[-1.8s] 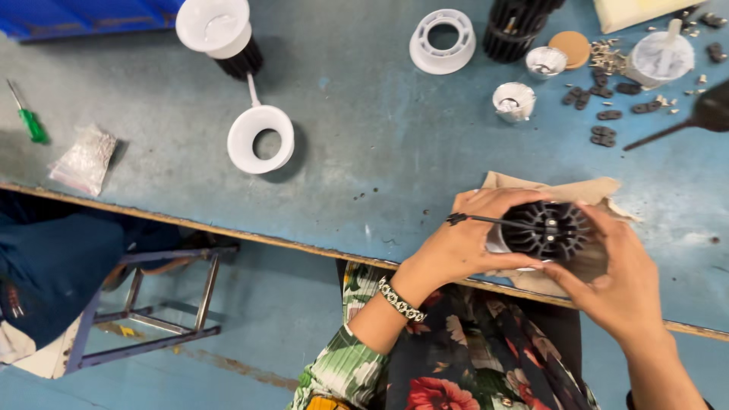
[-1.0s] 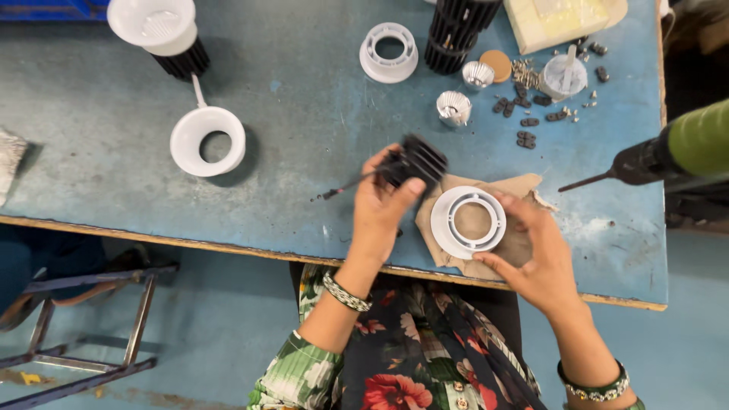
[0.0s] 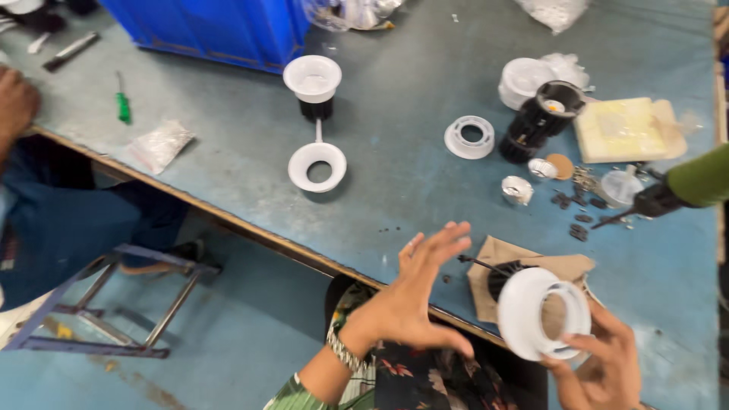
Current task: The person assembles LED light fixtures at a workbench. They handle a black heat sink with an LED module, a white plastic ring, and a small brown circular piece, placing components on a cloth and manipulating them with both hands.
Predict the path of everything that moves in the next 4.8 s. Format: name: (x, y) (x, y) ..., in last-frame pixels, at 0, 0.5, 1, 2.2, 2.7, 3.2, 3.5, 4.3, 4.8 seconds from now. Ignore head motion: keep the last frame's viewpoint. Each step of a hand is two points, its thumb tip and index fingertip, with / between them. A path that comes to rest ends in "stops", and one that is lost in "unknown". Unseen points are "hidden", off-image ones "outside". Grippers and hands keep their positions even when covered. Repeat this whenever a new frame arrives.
deep white plastic trim ring: (544, 315) (409, 298) (267, 141) (280, 166) (249, 141) outside hidden hidden hidden
flared white plastic trim ring: (317, 167) (317, 167) (317, 167) (314, 188) (290, 179) outside hidden hidden hidden
left hand: (468, 356)/(464, 244) (388, 282)/(396, 259) (295, 171)/(272, 154) (292, 200)/(294, 166) (244, 161)/(258, 149) (324, 150)/(318, 146) (340, 146)/(326, 138) (340, 169)/(332, 163) (322, 168)/(315, 162)
right hand: (544, 350)/(568, 335) (450, 314)/(439, 290) (475, 334)/(475, 299) (286, 199)/(245, 140) (261, 152)/(229, 132) outside outside outside outside

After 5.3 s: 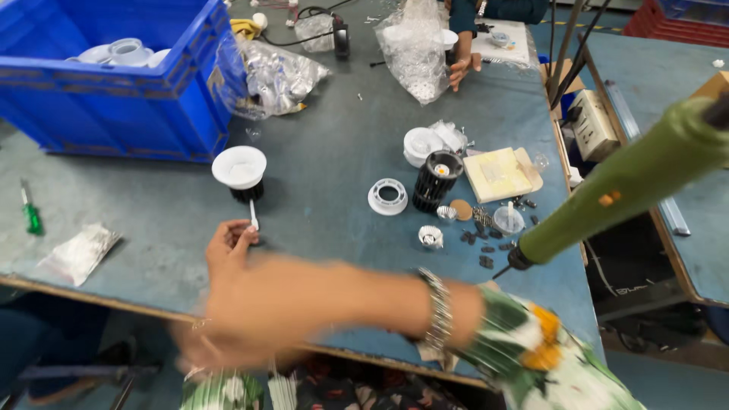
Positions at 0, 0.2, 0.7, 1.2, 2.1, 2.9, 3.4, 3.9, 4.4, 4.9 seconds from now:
black finned heat sink with LED and black wire: hidden (450, 315) (450, 315) (450, 315) (450, 315) (483, 336) (532, 334) (542, 328) (543, 322) (543, 328)
shallow white slotted plastic ring: (387, 196) (387, 196) (387, 196) (392, 198) (383, 187) (429, 353) (462, 321) (461, 318) stops
left hand: (251, 229)/(247, 223) (251, 231)/(251, 227) (334, 221)/(346, 212) (401, 218)/(389, 175) (398, 201)/(375, 175) (455, 380)/(433, 326) (481, 356)/(454, 293) (482, 347)/(460, 290) (482, 340)/(462, 287) (411, 321)/(410, 292)
right hand: (226, 357)/(224, 351) outside (503, 319)/(497, 317) (504, 323)/(501, 319) (510, 319)/(512, 302) (475, 359)/(497, 315) (526, 344)/(547, 312) (556, 334)/(544, 299) (571, 322)/(541, 297) (576, 318)/(533, 300)

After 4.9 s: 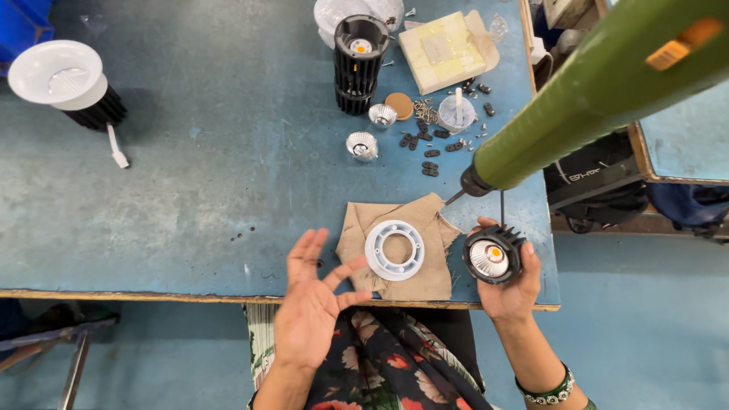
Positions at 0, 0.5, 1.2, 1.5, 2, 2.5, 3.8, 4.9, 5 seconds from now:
black finned heat sink with LED and black wire: (493, 255) (494, 245) (347, 266) (305, 193) (317, 190) stops
left hand: (317, 272)/(323, 231) (344, 263)/(343, 234) (363, 298)/(331, 239) (329, 221)/(288, 166) (193, 287)/(248, 262) (203, 295)/(266, 246) (326, 310)/(325, 221) (268, 297)/(298, 236) (264, 307)/(293, 240)
right hand: (531, 244)/(485, 222) (525, 263)/(486, 216) (404, 304)/(380, 258) (425, 298)/(410, 272) (390, 327)/(378, 309) (350, 299)/(349, 274) (350, 275)/(349, 270) (358, 269)/(355, 267) (357, 268)/(355, 266)

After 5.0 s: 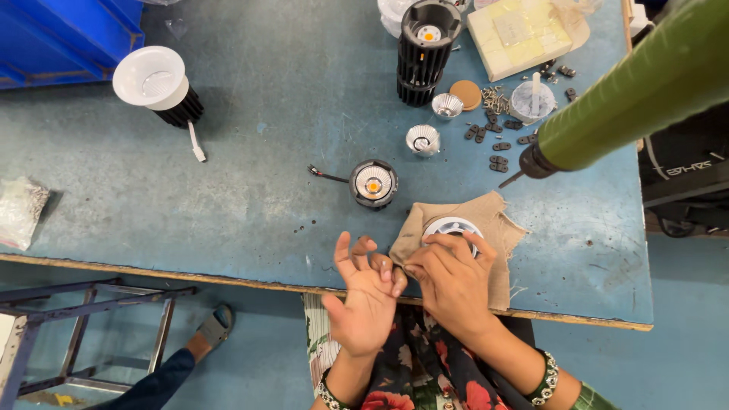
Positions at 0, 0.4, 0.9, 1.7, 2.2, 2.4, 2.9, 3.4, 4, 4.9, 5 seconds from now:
left hand: (323, 302)/(348, 234) (417, 344)/(384, 255) (366, 342)/(363, 262) (395, 332)/(370, 249) (399, 336)/(387, 259) (433, 331)/(393, 256) (306, 293)/(310, 293) (364, 251)/(352, 238) (365, 263)/(365, 263) (356, 353)/(382, 333) (333, 358)/(370, 332)
right hand: (413, 265)/(411, 263) (413, 268)/(412, 266) (413, 265)/(411, 265) (411, 277)/(404, 276) (412, 274)/(413, 273) (409, 278)/(407, 275) (401, 268)/(403, 267) (389, 265)/(393, 263) (389, 267)/(398, 270) (392, 276)/(394, 273) (390, 280)/(392, 277)

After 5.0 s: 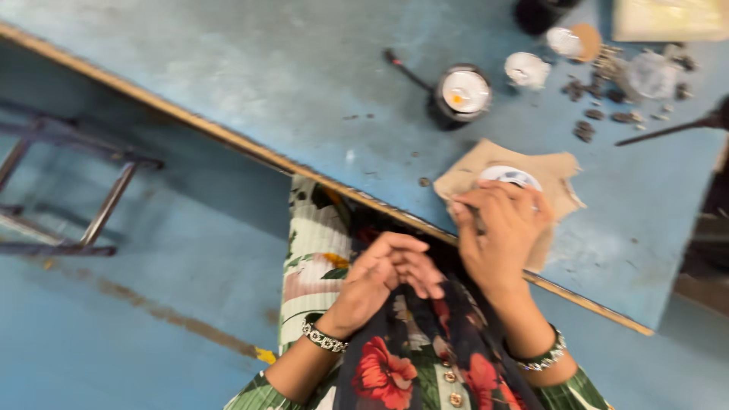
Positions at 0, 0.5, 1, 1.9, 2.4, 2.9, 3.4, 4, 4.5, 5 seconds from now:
left hand: (383, 259)/(422, 248) (451, 294)/(441, 210) (480, 288)/(460, 199) (492, 312)/(470, 223) (501, 307)/(477, 213) (388, 184)/(449, 180) (414, 187)/(452, 177) (408, 167)/(456, 152) (450, 186)/(459, 199) (480, 189)/(483, 176)
right hand: (457, 205)/(463, 202) (467, 209)/(471, 208) (480, 215)/(470, 209) (480, 206)/(482, 205) (481, 203)/(484, 202) (484, 200)/(490, 198) (475, 205)/(482, 196) (487, 210)/(489, 205) (496, 214)/(507, 206) (644, 145)/(655, 131)

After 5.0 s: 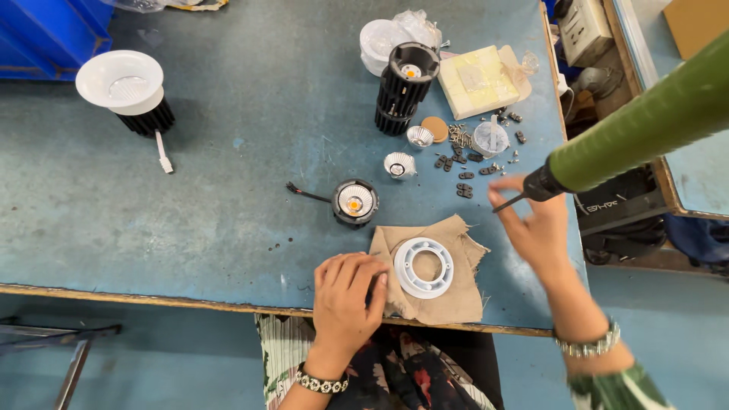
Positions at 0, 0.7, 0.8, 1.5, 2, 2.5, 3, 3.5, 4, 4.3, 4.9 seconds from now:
small brown paper-covered disc: (434, 129) (435, 122) (452, 116) (464, 343) (441, 341) (437, 340) (449, 342) (456, 347) (446, 339) (496, 346) (466, 347)
left hand: (384, 277)/(382, 266) (382, 278)/(374, 261) (382, 278)/(374, 262) (462, 378)/(447, 314) (443, 364)/(440, 316) (441, 362)/(440, 317) (445, 362)/(445, 319) (419, 363)/(416, 330) (399, 329)/(406, 306) (452, 365)/(461, 330) (453, 367)/(451, 326)
right hand: (491, 198)/(493, 187) (439, 136)/(434, 108) (453, 135)/(452, 98) (483, 340)/(440, 310) (455, 343)/(444, 332) (452, 347)/(443, 340) (453, 350)/(442, 340) (466, 358)/(456, 351) (490, 355)/(488, 359) (486, 360)/(483, 358) (456, 355)/(449, 352)

